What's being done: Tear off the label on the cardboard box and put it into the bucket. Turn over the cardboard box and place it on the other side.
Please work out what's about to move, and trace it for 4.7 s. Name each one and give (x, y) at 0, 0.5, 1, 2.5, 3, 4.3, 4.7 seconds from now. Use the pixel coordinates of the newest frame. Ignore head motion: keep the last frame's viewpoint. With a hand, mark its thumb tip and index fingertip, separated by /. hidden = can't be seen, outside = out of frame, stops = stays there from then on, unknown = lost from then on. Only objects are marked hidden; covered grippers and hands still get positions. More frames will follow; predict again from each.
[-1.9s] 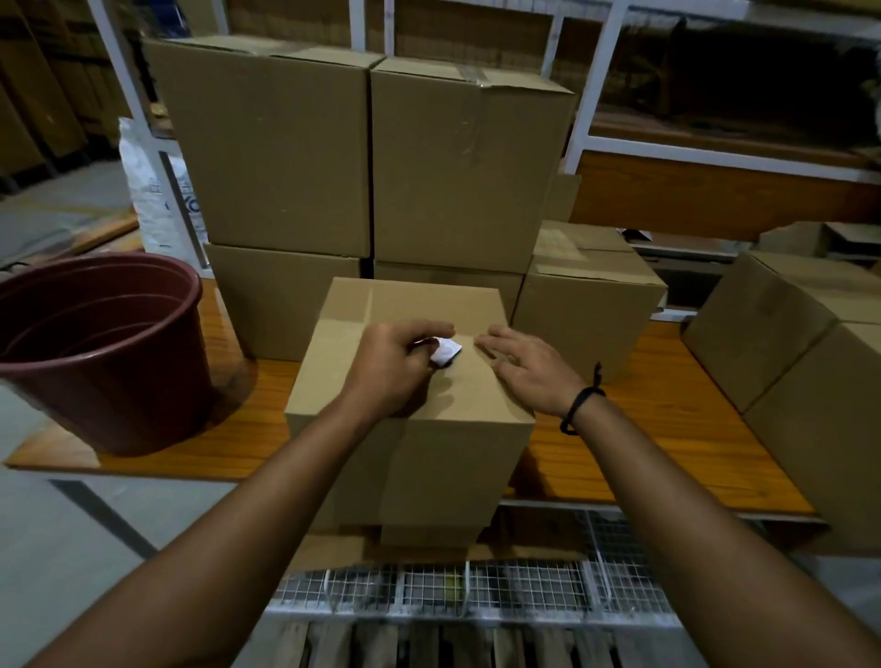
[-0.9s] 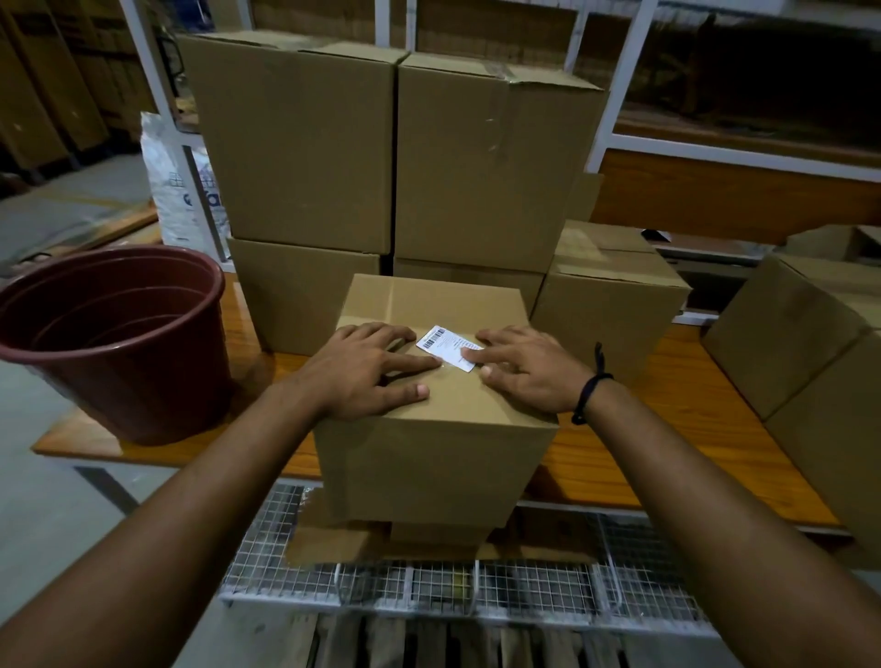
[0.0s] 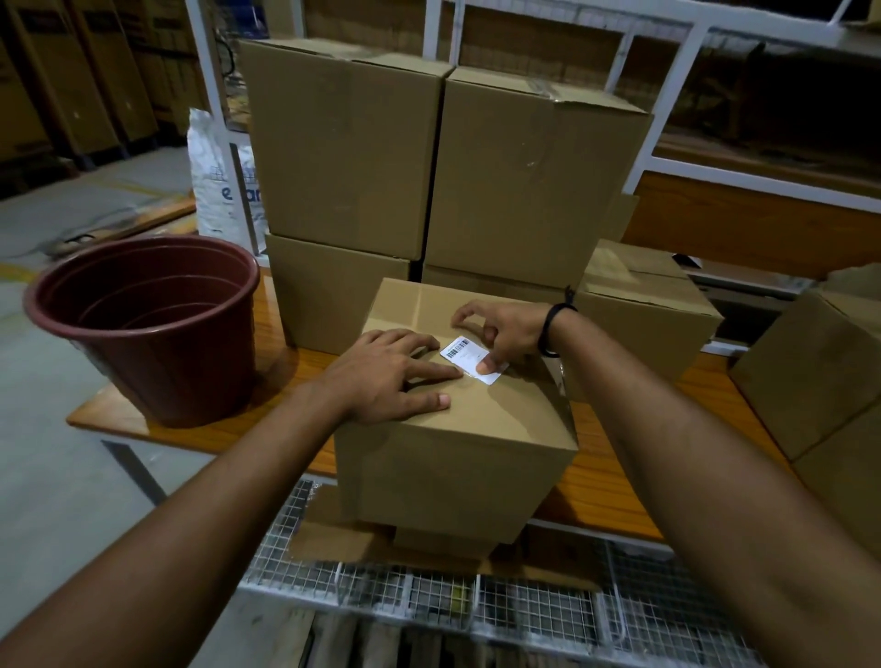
white barcode label: (472, 359) (472, 359) (471, 358) (403, 326) (212, 269) hidden hidden
left hand: (445, 395)/(461, 367) (446, 393)/(461, 366) (445, 394)/(460, 365) (386, 326)/(384, 321) (158, 354)/(148, 323) (393, 371)/(383, 318) (392, 371)/(382, 320)
right hand: (480, 373)/(460, 332) (480, 372)/(456, 331) (478, 373)/(458, 332) (426, 324)/(426, 311) (239, 275)/(243, 267) (436, 362)/(444, 335) (432, 379)/(438, 351)

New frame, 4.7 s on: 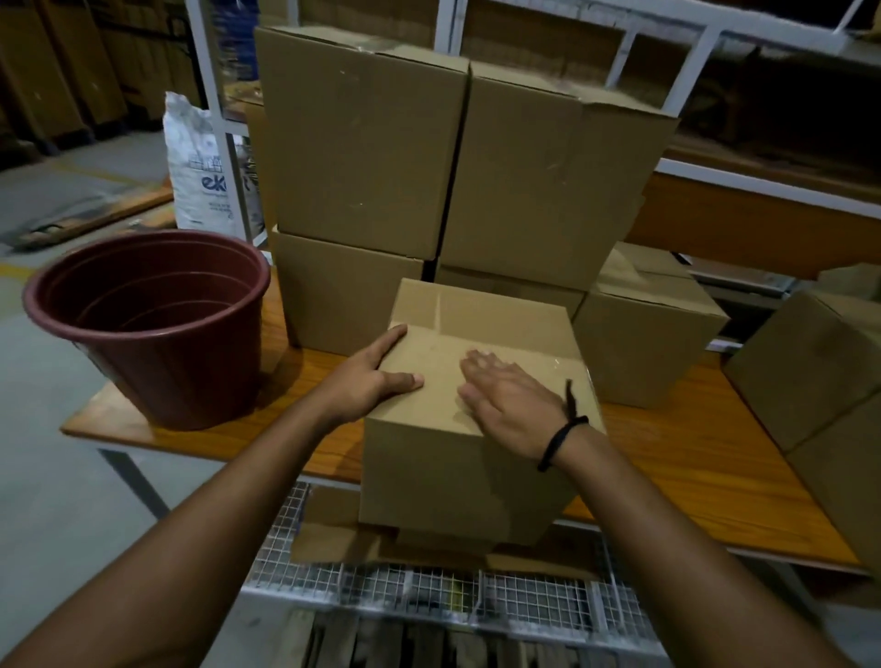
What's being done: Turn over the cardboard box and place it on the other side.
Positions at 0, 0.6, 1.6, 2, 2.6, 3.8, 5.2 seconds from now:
brown cardboard box: (478, 413) (477, 412) (458, 384) (464, 398) (501, 416) (621, 479) outside
left hand: (420, 376)/(405, 323) (421, 362)/(411, 324) (434, 421)/(397, 292) (388, 445)/(381, 337) (438, 441)/(419, 359) (603, 521)/(562, 401) outside
right hand: (464, 384)/(465, 355) (539, 397)/(542, 370) (532, 418)/(556, 339) (532, 451)/(561, 385) (573, 468)/(593, 393) (731, 554)/(748, 466) outside

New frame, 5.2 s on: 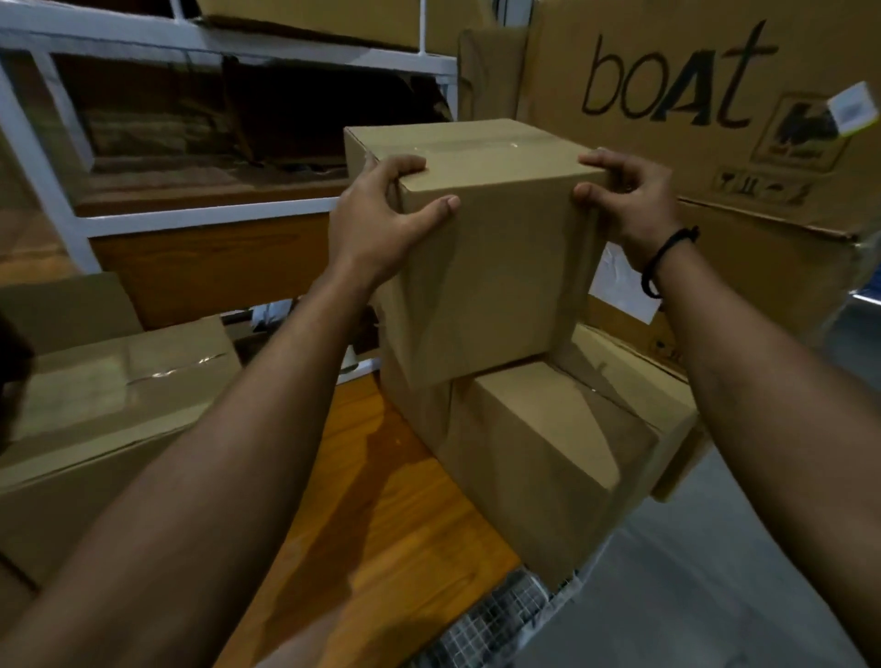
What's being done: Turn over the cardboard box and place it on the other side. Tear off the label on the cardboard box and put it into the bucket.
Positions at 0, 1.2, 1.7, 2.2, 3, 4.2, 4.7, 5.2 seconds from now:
brown cardboard box: (475, 245) (510, 242) (251, 350) stops
brown cardboard box: (103, 434) (103, 434) (103, 434) (142, 457) (193, 498) hidden hidden outside
left hand: (452, 195)/(419, 157) (484, 283)/(445, 226) (439, 327)/(416, 262) (126, 496)/(100, 421) (159, 544)/(135, 482) unknown
right hand: (571, 186)/(578, 157) (522, 267)/(567, 196) (525, 257)/(574, 197) (249, 435)/(239, 364) (271, 508)/(287, 428) unknown

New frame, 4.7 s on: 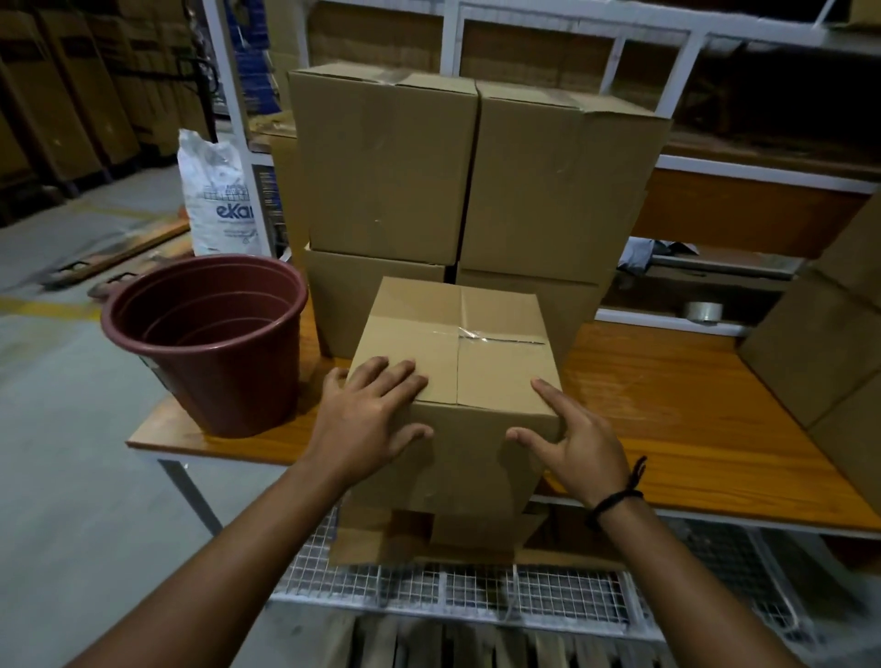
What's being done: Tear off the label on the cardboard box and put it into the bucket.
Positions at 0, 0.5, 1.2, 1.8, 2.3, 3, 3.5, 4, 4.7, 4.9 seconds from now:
brown cardboard box: (452, 393) (461, 385) (480, 371) (473, 392) (473, 395) (481, 395) (470, 397) (489, 371) (493, 413) (488, 406)
left hand: (430, 425)/(419, 374) (398, 319)/(399, 348) (409, 325)/(380, 306) (398, 326)/(380, 289) (395, 420)/(364, 357) (432, 404)/(424, 364) (428, 338)/(396, 300) (429, 383)/(379, 305) (417, 341)/(384, 282) (416, 394)/(382, 324)
right hand: (512, 434)/(535, 378) (507, 345)/(528, 314) (530, 394)/(568, 323) (546, 345)/(571, 291) (527, 447)/(557, 387) (570, 412)/(575, 370) (527, 355)/(546, 325) (554, 354)/(589, 308) (564, 372)/(597, 308) (555, 419)/(594, 350)

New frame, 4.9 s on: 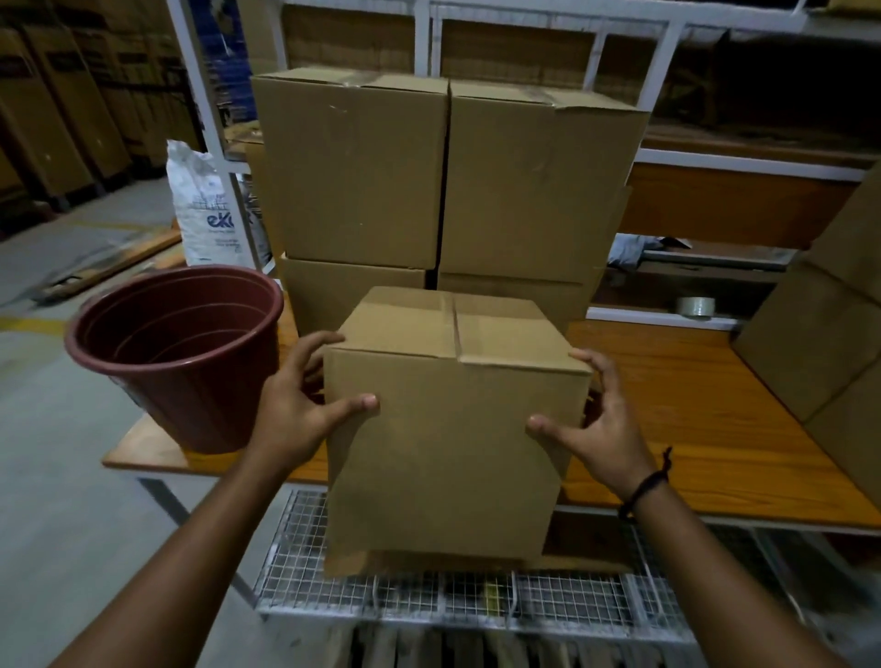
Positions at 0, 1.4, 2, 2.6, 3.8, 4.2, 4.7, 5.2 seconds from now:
brown cardboard box: (452, 420) (405, 388) (449, 388) (447, 395) (394, 368) (455, 372) (463, 392) (470, 394)
left hand: (386, 406)/(349, 333) (394, 417)/(377, 344) (381, 440)/(340, 382) (389, 404)/(376, 354) (390, 384)/(374, 315) (387, 414)/(352, 363) (405, 420)/(366, 352) (410, 406)/(405, 371)
right hand: (534, 426)/(572, 352) (476, 483)/(531, 398) (501, 439)/(523, 371) (499, 446)/(522, 370) (459, 463)/(497, 393) (519, 422)/(529, 351) (530, 422)/(526, 360) (515, 453)/(575, 391)

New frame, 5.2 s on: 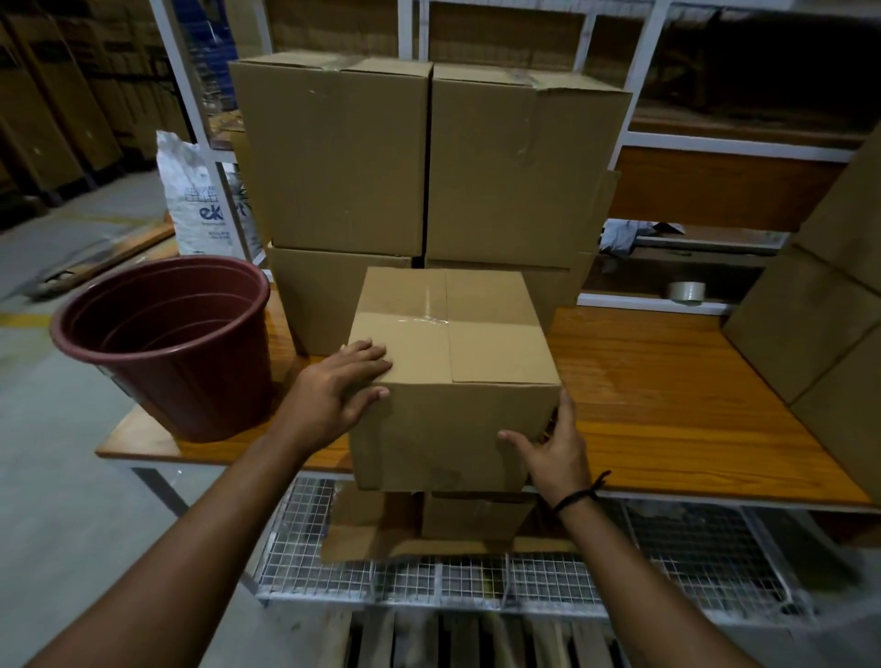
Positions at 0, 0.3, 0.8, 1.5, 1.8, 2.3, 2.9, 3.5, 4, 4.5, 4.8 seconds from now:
brown cardboard box: (452, 379) (415, 370) (394, 359) (457, 365) (453, 374) (455, 375) (449, 374) (443, 374) (446, 376) stops
white barcode label: hidden hidden hidden (456, 322) (441, 333) (440, 337) stops
left hand: (391, 391)/(386, 357) (439, 395)/(428, 319) (392, 362)/(379, 324) (365, 411)/(358, 378) (374, 428)/(371, 404) (399, 360)/(395, 332) (393, 355)/(389, 336) stops
right hand: (497, 436)/(556, 374) (480, 403)/(522, 355) (456, 434)/(505, 377) (494, 405)/(502, 351) (486, 400)/(486, 349) (476, 336)/(480, 333) (462, 351)/(459, 322) (424, 346)/(409, 320) (420, 351)/(409, 327) (437, 340)/(441, 312) (455, 357)/(456, 327)

